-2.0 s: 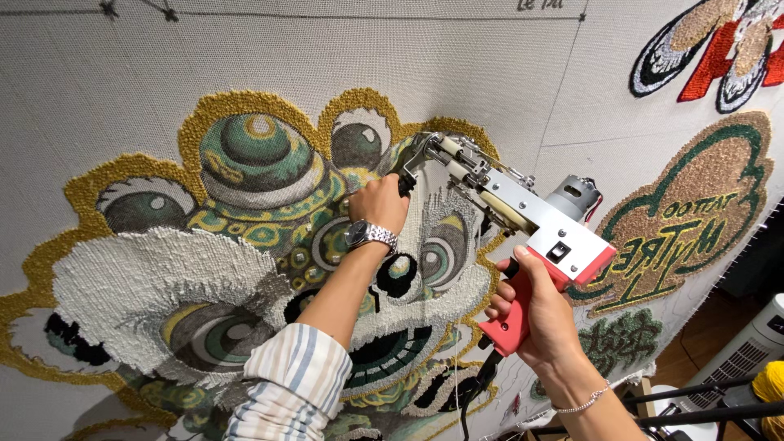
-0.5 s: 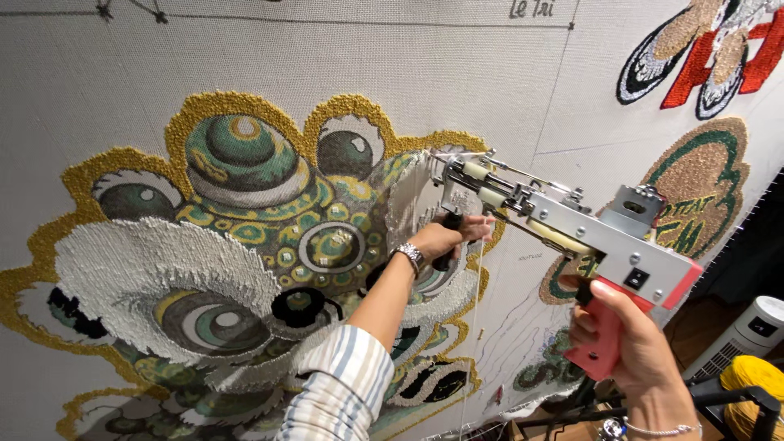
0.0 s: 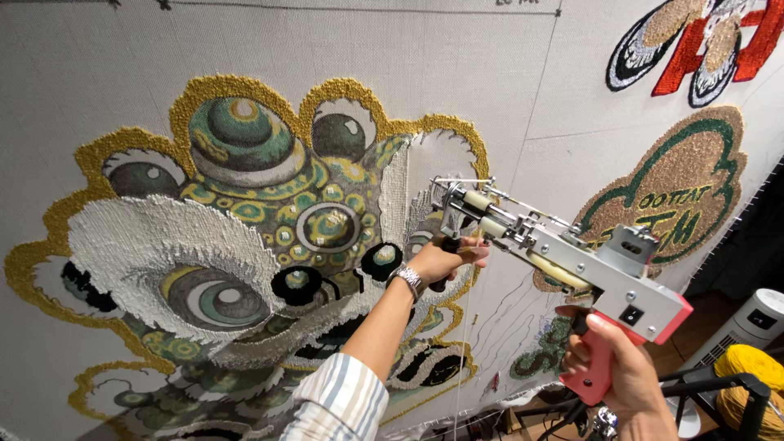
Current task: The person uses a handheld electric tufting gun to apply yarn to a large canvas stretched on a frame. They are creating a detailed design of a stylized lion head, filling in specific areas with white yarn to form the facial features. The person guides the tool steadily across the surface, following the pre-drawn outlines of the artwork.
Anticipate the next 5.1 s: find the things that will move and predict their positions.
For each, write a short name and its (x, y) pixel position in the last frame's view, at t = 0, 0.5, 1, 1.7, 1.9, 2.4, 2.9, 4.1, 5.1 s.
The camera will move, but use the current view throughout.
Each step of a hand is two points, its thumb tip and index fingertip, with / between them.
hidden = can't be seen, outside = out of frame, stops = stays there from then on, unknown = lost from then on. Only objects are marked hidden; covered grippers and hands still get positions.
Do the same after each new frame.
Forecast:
electric tufting gun with red handle: (571, 262) (546, 292) (536, 302) (516, 295) (512, 292) (501, 289) (450, 284) (454, 263) (466, 234)
left hand: (475, 254)/(481, 249) (453, 292)/(461, 294) (449, 304)/(453, 305) (440, 293)/(445, 292) (438, 290)/(441, 292) (431, 283)/(431, 289) (376, 266)/(366, 257) (372, 242)/(365, 234) (372, 215)/(365, 204)
right hand: (594, 319)/(577, 319) (569, 345)/(540, 341) (554, 349)/(533, 350) (529, 340)/(510, 342) (524, 337)/(505, 339) (502, 328)/(493, 331) (437, 318)/(441, 329) (439, 299)/(441, 310) (447, 271)/(452, 279)

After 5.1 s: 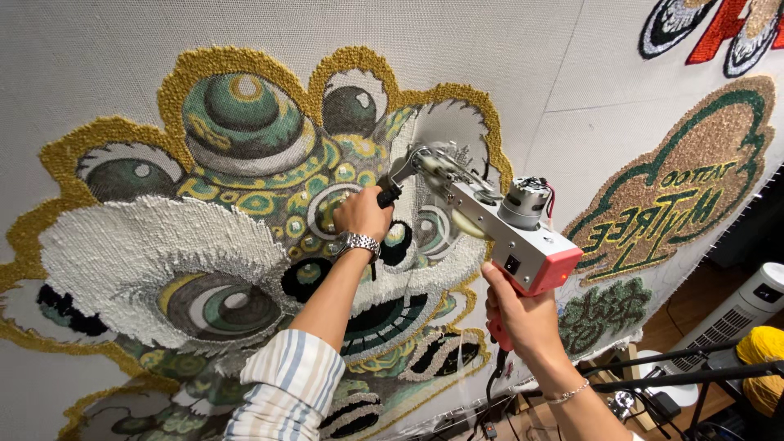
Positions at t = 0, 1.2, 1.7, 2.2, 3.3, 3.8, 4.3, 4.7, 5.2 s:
electric tufting gun with red handle: (500, 225) (513, 194) (518, 195) (597, 215) (564, 276) (560, 273) (538, 267) (492, 268) (489, 266)
left hand: (389, 207)/(380, 195) (391, 179)/(380, 164) (401, 178)/(386, 164) (494, 211)/(500, 212) (473, 284)/(479, 286) (469, 285)/(469, 291) (463, 275)/(460, 280) (406, 257)/(397, 259) (398, 251)/(389, 249)
right hand: (488, 269)/(491, 277) (499, 238)/(495, 248) (506, 238)/(501, 247) (622, 275)/(603, 267) (587, 327)/(569, 325) (582, 321)/(574, 323) (555, 318)/(543, 319) (492, 311)/(497, 320) (483, 308)/(486, 314)

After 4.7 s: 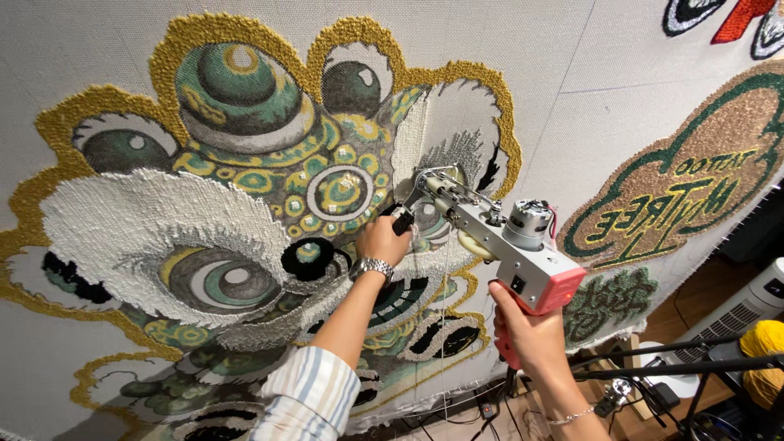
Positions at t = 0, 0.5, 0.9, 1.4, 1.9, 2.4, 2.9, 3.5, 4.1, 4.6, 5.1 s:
electric tufting gun with red handle: (499, 245) (495, 242) (496, 229) (502, 209) (512, 188) (520, 170) (523, 163) (533, 157) (539, 160) (592, 173) (626, 228)
left hand: (410, 231)/(401, 233) (402, 225)/(393, 223) (401, 210)/(391, 207) (401, 195)/(392, 190) (402, 173)/(391, 168) (403, 158)/(392, 148) (404, 152)/(394, 151) (408, 145)/(399, 146) (415, 143)/(404, 139) (488, 169)/(491, 161) (517, 216)/(513, 219)
right hand: (495, 288)/(500, 297) (487, 285)/(489, 291) (488, 273)/(491, 279) (491, 256)/(495, 262) (499, 234)/(500, 245) (509, 218)/(505, 227) (510, 210)/(505, 224) (517, 205)/(509, 219) (522, 205)/(513, 221) (600, 235)/(570, 228) (652, 296)/(609, 279)

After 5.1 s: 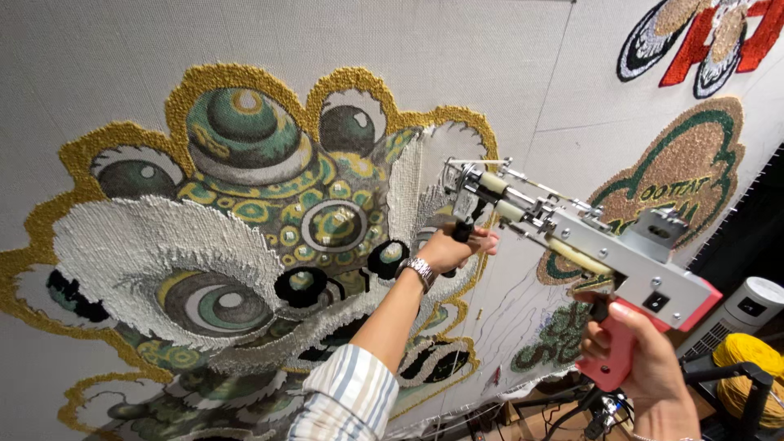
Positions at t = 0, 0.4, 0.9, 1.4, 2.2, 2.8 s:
electric tufting gun with red handle: (590, 250) (560, 287) (548, 289) (543, 289) (542, 306) (534, 303)
left hand: (495, 241)/(492, 244) (473, 282)/(476, 287) (468, 291)/(469, 297) (467, 293)/(466, 300) (471, 307)/(467, 310) (461, 304)/(458, 304)
right hand: (616, 311)/(580, 298) (583, 338)/(558, 337) (568, 340)/(544, 341) (561, 337)/(537, 339) (562, 355)/(537, 356) (548, 351)/(525, 353)

